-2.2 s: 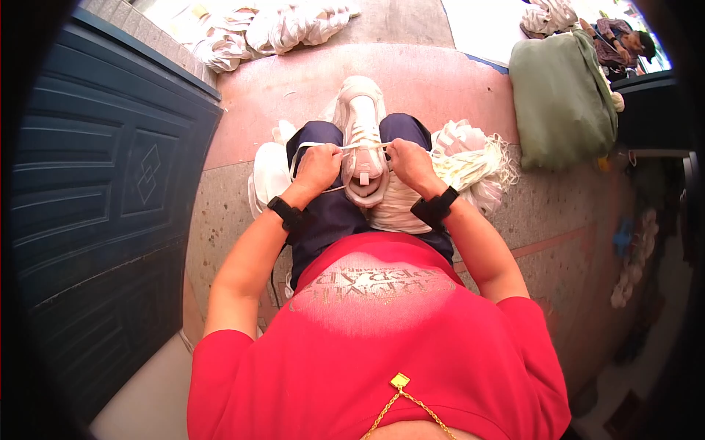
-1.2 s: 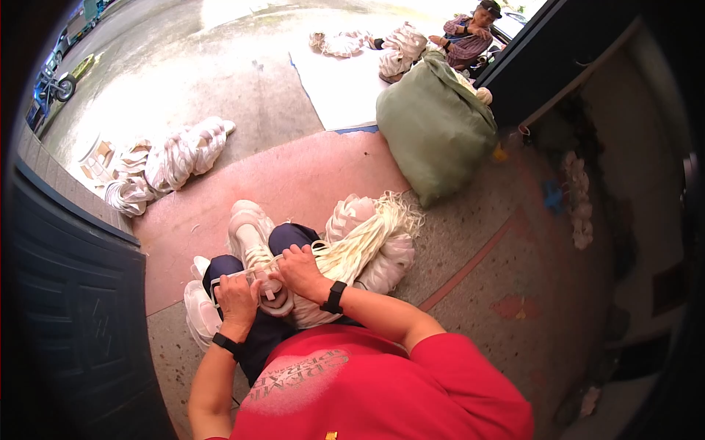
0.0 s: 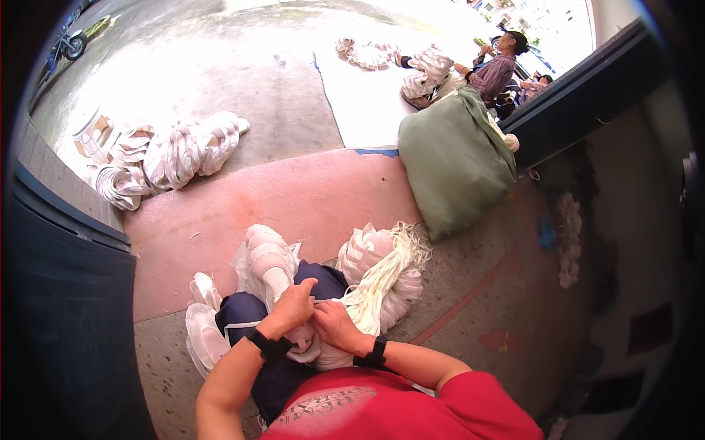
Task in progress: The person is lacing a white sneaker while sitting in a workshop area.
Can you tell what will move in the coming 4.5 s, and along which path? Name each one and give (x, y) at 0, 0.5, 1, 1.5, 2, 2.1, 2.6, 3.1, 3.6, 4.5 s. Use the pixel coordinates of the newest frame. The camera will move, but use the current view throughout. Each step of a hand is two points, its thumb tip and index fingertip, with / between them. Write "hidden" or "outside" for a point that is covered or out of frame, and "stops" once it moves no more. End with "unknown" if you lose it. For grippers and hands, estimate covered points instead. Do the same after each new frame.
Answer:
white sneaker upper: (285, 297) (289, 304) (289, 301) (286, 307) (292, 307) (296, 313) (306, 314) (316, 319) (309, 314) (303, 324)
white shoelace: (316, 302) (313, 299) (324, 303) (321, 304) (318, 297) (318, 297) (312, 292) (350, 325) (441, 307) (323, 309)
left hand: (311, 299)/(313, 282) (309, 291)/(306, 278) (311, 297)/(309, 283) (307, 300)/(307, 286) (305, 293)/(302, 278) (304, 292)/(300, 277) (300, 287)/(291, 271) (311, 298)/(303, 280) (306, 294)/(299, 277) (267, 307)/(265, 293)
right hand: (313, 322)/(312, 314) (313, 323)/(307, 312) (315, 332)/(309, 324) (313, 334)/(308, 327) (309, 328)/(303, 320) (306, 329)/(303, 319) (304, 326)/(301, 321) (360, 340)/(363, 337) (479, 291)/(488, 292) (459, 251)/(447, 247)

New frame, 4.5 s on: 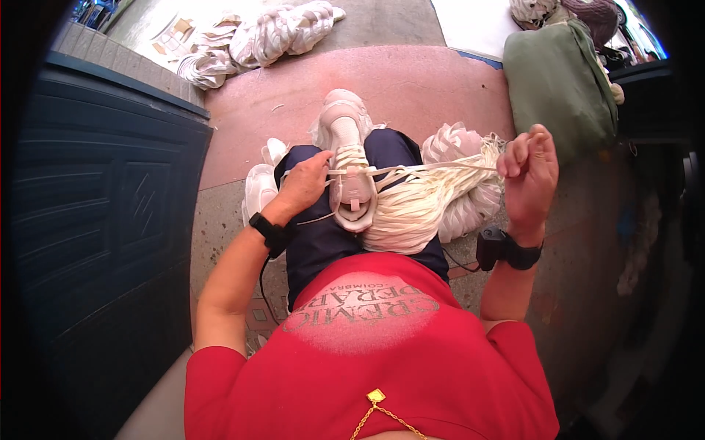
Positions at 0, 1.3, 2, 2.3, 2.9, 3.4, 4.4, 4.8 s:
white sneaker upper: (351, 176) (351, 174) (356, 185) (351, 190) (351, 190) (351, 190) (348, 183) (348, 182)
white shoelace: (380, 169) (336, 166) (384, 170) (410, 167) (380, 145) (327, 174) (348, 173) (346, 173)
left hand: (326, 167)/(329, 154) (316, 181)/(315, 182) (315, 177)/(317, 178) (323, 172)/(318, 167) (382, 187)/(387, 179) (182, 144)/(182, 151) (322, 192)/(321, 193) (326, 189)/(322, 190)
right hand: (544, 137)/(531, 128) (332, 194)/(334, 192) (527, 146)/(525, 150) (581, 138)/(584, 144) (468, 92)/(413, 98) (436, 140)/(430, 134) (380, 185)/(386, 184) (372, 185)/(373, 185)

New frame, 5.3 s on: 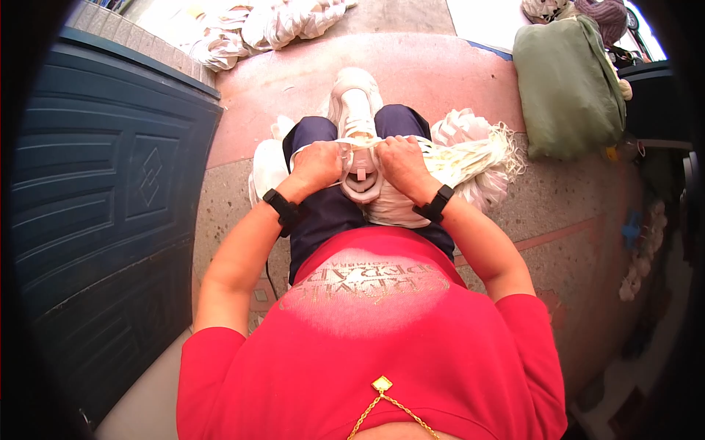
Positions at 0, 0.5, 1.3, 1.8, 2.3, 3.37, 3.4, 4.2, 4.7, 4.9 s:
white sneaker upper: (269, 168) (269, 168) (269, 168) (269, 168) (269, 168) (232, 180) (230, 179) (322, 146) (335, 144) (329, 161)
white shoelace: (358, 141) (357, 140) (358, 140) (360, 125) (361, 140) (358, 141) (359, 140) (398, 141) stops
left hand: (340, 154)/(334, 158) (345, 162)/(343, 160) (343, 166)/(344, 158) (359, 106)/(359, 110) (251, 171)/(243, 164) (220, 187)/(220, 192) (215, 187)/(216, 193) (310, 129)/(305, 136) (293, 172)/(296, 164) (278, 179)/(276, 178)
right hand: (384, 155)/(384, 154) (379, 157)/(382, 155) (385, 159)/(381, 151) (370, 104)/(373, 106) (422, 136)/(419, 132) (421, 145)/(421, 147) (417, 144)/(419, 148) (298, 162)/(303, 153) (313, 168)/(312, 171) (331, 198)/(329, 196)

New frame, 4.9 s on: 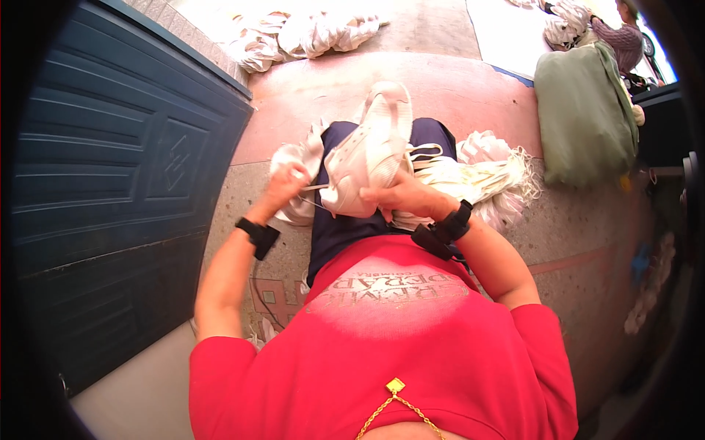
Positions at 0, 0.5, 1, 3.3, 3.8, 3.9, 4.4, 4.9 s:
white sneaker upper: (370, 152) (390, 144) (397, 150) (385, 148) (383, 150) (383, 150) (391, 155) (388, 155)
white shoelace: hidden hidden hidden (422, 132) (463, 135) (452, 121) (404, 133) (395, 132)
left hand: (307, 176)/(305, 175) (363, 204)/(367, 172) (369, 192)/(368, 171) (396, 164)/(396, 157) (414, 160)/(415, 157) (378, 111)/(377, 110) (388, 135)/(384, 129) (387, 132)/(382, 130)
right hand: (363, 194)/(359, 193) (428, 139)/(420, 142) (409, 179)/(395, 177) (406, 134)/(388, 147) (562, 59)/(552, 53) (549, 53)/(539, 41) (408, 133)/(407, 135) (401, 130)/(404, 132)

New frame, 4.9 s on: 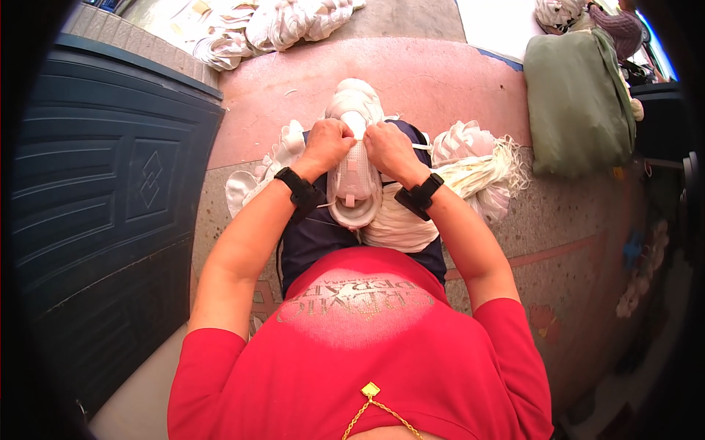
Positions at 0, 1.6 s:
white sneaker upper: (354, 170) (344, 182)
white shoelace: (363, 140) (328, 133)
left hand: (355, 140)/(350, 137) (85, 168)/(88, 160)

